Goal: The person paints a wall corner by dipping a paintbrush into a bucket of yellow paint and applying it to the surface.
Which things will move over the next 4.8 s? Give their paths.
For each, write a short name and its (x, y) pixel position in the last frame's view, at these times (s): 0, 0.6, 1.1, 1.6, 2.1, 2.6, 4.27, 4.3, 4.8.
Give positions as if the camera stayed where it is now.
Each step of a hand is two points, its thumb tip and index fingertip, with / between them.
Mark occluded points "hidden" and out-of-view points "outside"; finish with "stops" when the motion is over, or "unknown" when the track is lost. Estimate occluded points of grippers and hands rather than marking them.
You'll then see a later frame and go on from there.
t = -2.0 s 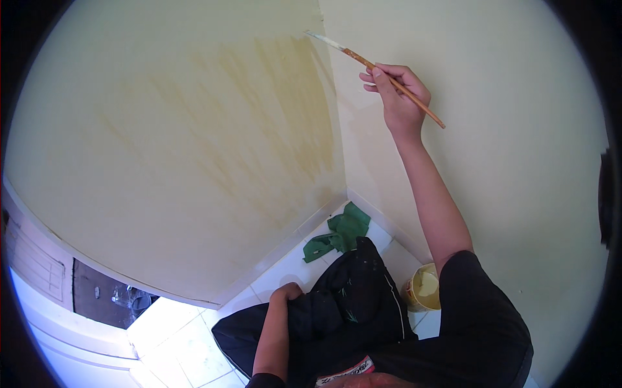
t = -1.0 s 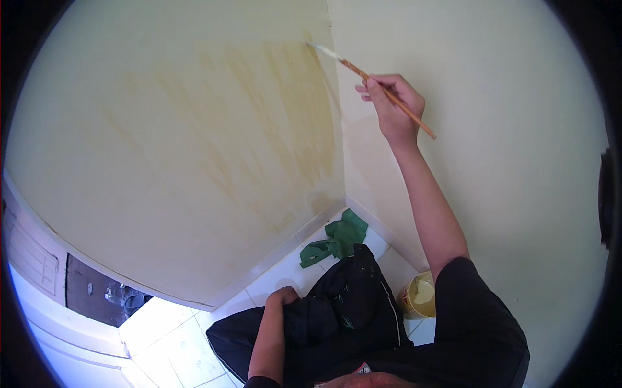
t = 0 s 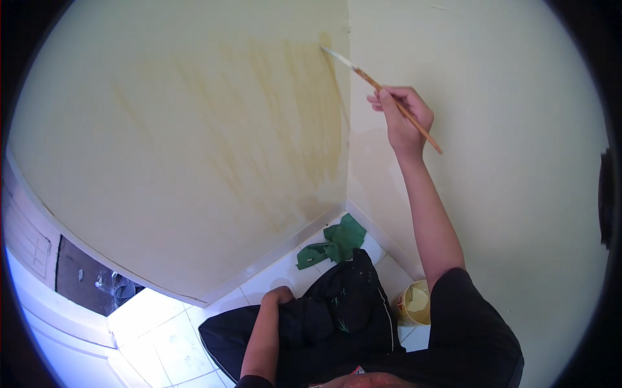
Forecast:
wooden-handled paintbrush: (383, 92) (384, 103) (379, 102) (385, 92) (383, 73) (385, 72) (393, 104) stops
right hand: (384, 90)/(382, 91) (389, 101)/(387, 101) (382, 98)/(379, 99) (385, 88)/(383, 89) (385, 73)/(383, 75) (390, 73)/(387, 74) (396, 95)/(394, 97) (398, 96)/(395, 99) (397, 101)/(395, 103)

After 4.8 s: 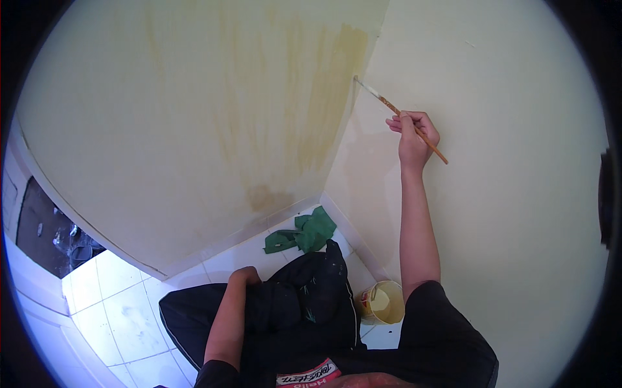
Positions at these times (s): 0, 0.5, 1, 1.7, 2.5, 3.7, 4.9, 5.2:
wooden-handled paintbrush: (401, 114) (388, 148) (430, 279) (401, 306) (437, 301) (430, 305) (438, 290) (434, 289)
left hand: (260, 284)/(254, 280) (259, 283)/(253, 280) (254, 285)/(249, 283) (252, 287)/(245, 281) (251, 282)/(249, 279) (254, 284)/(250, 282) (263, 272)/(258, 264) (263, 280)/(257, 277)
right hand: (406, 110)/(403, 111) (391, 148)/(390, 149) (429, 276)/(427, 278) (401, 305)/(400, 307) (434, 294)/(433, 302) (427, 303)/(428, 307) (444, 283)/(438, 291) (438, 280)/(434, 288)

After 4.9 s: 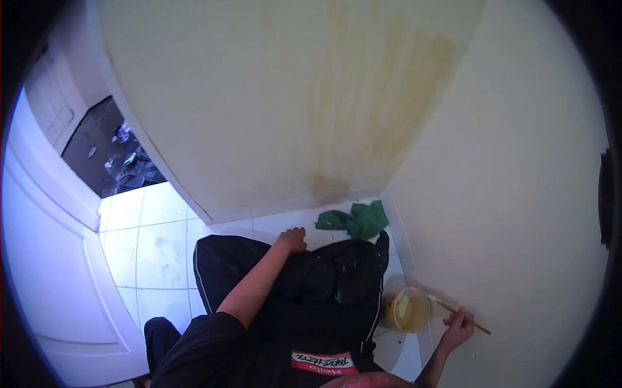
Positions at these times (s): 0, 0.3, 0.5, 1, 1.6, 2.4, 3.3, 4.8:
wooden-handled paintbrush: (458, 313) (455, 311) (455, 312) (447, 312) (463, 318) (487, 190) (481, 128) (475, 126)
left hand: (304, 244)/(301, 236) (300, 251)/(296, 248) (305, 250)/(300, 248) (305, 251)/(301, 249) (304, 252)/(297, 249) stops
right hand: (466, 308)/(458, 314) (461, 303)/(455, 310) (459, 305)/(454, 312) (445, 306)/(443, 311) (470, 316)/(465, 320) (492, 200)/(491, 198) (483, 128)/(483, 126) (479, 123)/(476, 124)

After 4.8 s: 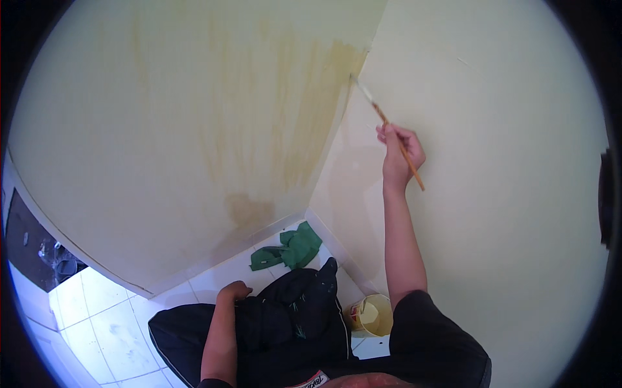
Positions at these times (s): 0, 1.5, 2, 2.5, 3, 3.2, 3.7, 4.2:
wooden-handled paintbrush: (390, 128) (385, 123) (381, 132) (380, 157) (402, 297) (397, 304) (410, 318) (405, 326)
left hand: (252, 289)/(244, 296) (253, 289)/(245, 297) (255, 287)/(247, 294) (254, 288)/(246, 293) (251, 281)/(245, 282) (270, 288)/(263, 289) (272, 288)/(258, 293) (270, 286)/(243, 285)
right hand: (394, 124)/(390, 126) (385, 118)/(384, 120) (383, 128)/(382, 130) (381, 157)/(382, 160) (402, 299)/(404, 300) (399, 304)/(398, 303) (406, 316)/(406, 316) (402, 325)/(401, 324)

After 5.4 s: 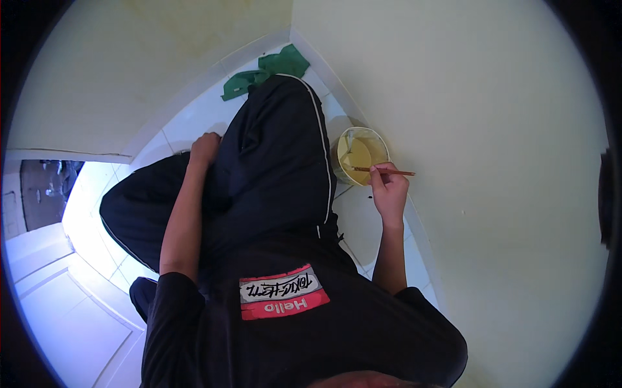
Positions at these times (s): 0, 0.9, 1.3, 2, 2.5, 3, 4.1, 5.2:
wooden-handled paintbrush: (379, 171) (375, 160) (402, 163) (402, 168) (406, 167) (410, 153) (414, 164) (392, 13)
left hand: (224, 136)/(216, 143) (243, 131)/(242, 131) (247, 128)/(243, 132) (242, 136)/(240, 138) (244, 120)/(238, 135) (245, 134)/(243, 134) (247, 129)/(242, 137) (244, 141)/(241, 140)
right hand: (376, 167)/(377, 169) (372, 159)/(373, 163) (396, 161)/(397, 163) (402, 163)/(402, 164) (398, 161)/(400, 164) (405, 144)/(407, 151) (415, 160)/(416, 162) (396, 19)/(397, 20)

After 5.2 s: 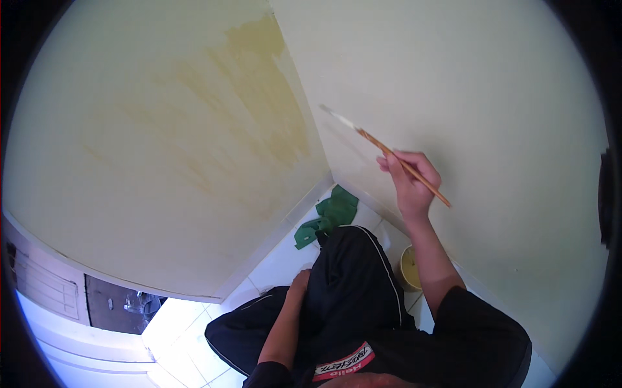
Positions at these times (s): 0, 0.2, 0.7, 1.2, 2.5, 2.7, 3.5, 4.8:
wooden-handled paintbrush: (388, 151) (345, 92) (319, 78) (330, 101) (334, 115) (331, 121) (333, 122) (351, 161)
right hand: (392, 156)/(394, 154) (346, 96)/(348, 94) (316, 80)/(319, 79) (329, 104)/(332, 102) (335, 122)/(337, 121) (333, 124)/(335, 122) (334, 125)/(337, 123) (351, 162)/(353, 162)

